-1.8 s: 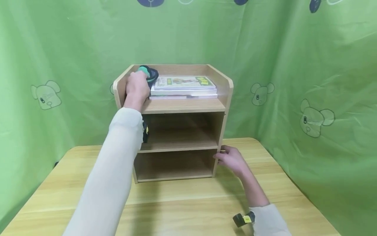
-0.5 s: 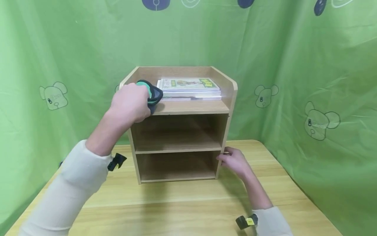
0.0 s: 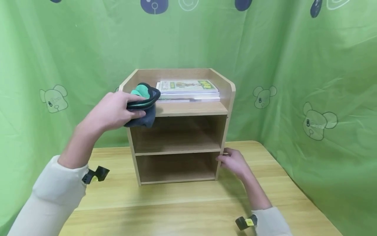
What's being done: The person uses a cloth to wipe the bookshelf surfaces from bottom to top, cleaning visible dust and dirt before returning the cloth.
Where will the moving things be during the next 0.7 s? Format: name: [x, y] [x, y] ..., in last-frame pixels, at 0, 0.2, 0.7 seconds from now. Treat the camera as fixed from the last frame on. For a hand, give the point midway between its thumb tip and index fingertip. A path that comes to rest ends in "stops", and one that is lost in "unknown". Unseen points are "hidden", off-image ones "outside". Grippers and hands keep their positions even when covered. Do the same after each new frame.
dark blue and green cloth: [144, 104] [141, 104] [98, 52]
left hand: [156, 109] [143, 93] [91, 29]

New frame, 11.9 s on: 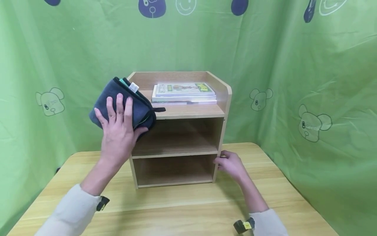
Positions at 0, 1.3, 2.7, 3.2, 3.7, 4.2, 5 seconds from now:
dark blue and green cloth: [124, 106] [200, 117] [190, 118] [190, 119] [147, 118] [144, 125] [143, 157]
left hand: [149, 114] [224, 121] [212, 124] [211, 125] [167, 127] [161, 138] [156, 165]

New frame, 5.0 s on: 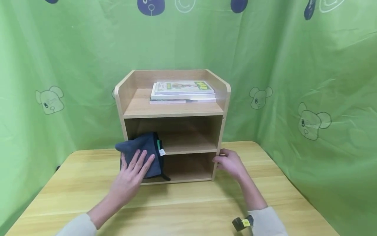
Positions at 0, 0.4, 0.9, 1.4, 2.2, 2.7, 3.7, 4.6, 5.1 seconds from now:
dark blue and green cloth: [143, 155] [146, 154] [183, 153] [196, 150] [151, 152] [177, 150] [153, 152] [165, 191] [153, 186]
left hand: [156, 163] [163, 162] [199, 161] [215, 159] [169, 160] [196, 159] [172, 159] [172, 186] [164, 183]

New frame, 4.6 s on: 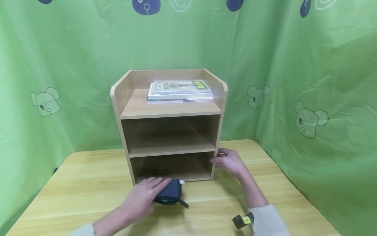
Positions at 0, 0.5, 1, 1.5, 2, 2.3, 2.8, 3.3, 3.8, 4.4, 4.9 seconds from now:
dark blue and green cloth: [163, 191] [151, 187] [184, 183] [188, 184] [151, 186] [152, 186] [184, 183] [189, 184] [156, 185] [165, 183] [179, 188]
left hand: [170, 186] [163, 183] [195, 183] [199, 181] [163, 183] [165, 182] [197, 181] [201, 182] [166, 182] [172, 179] [194, 190]

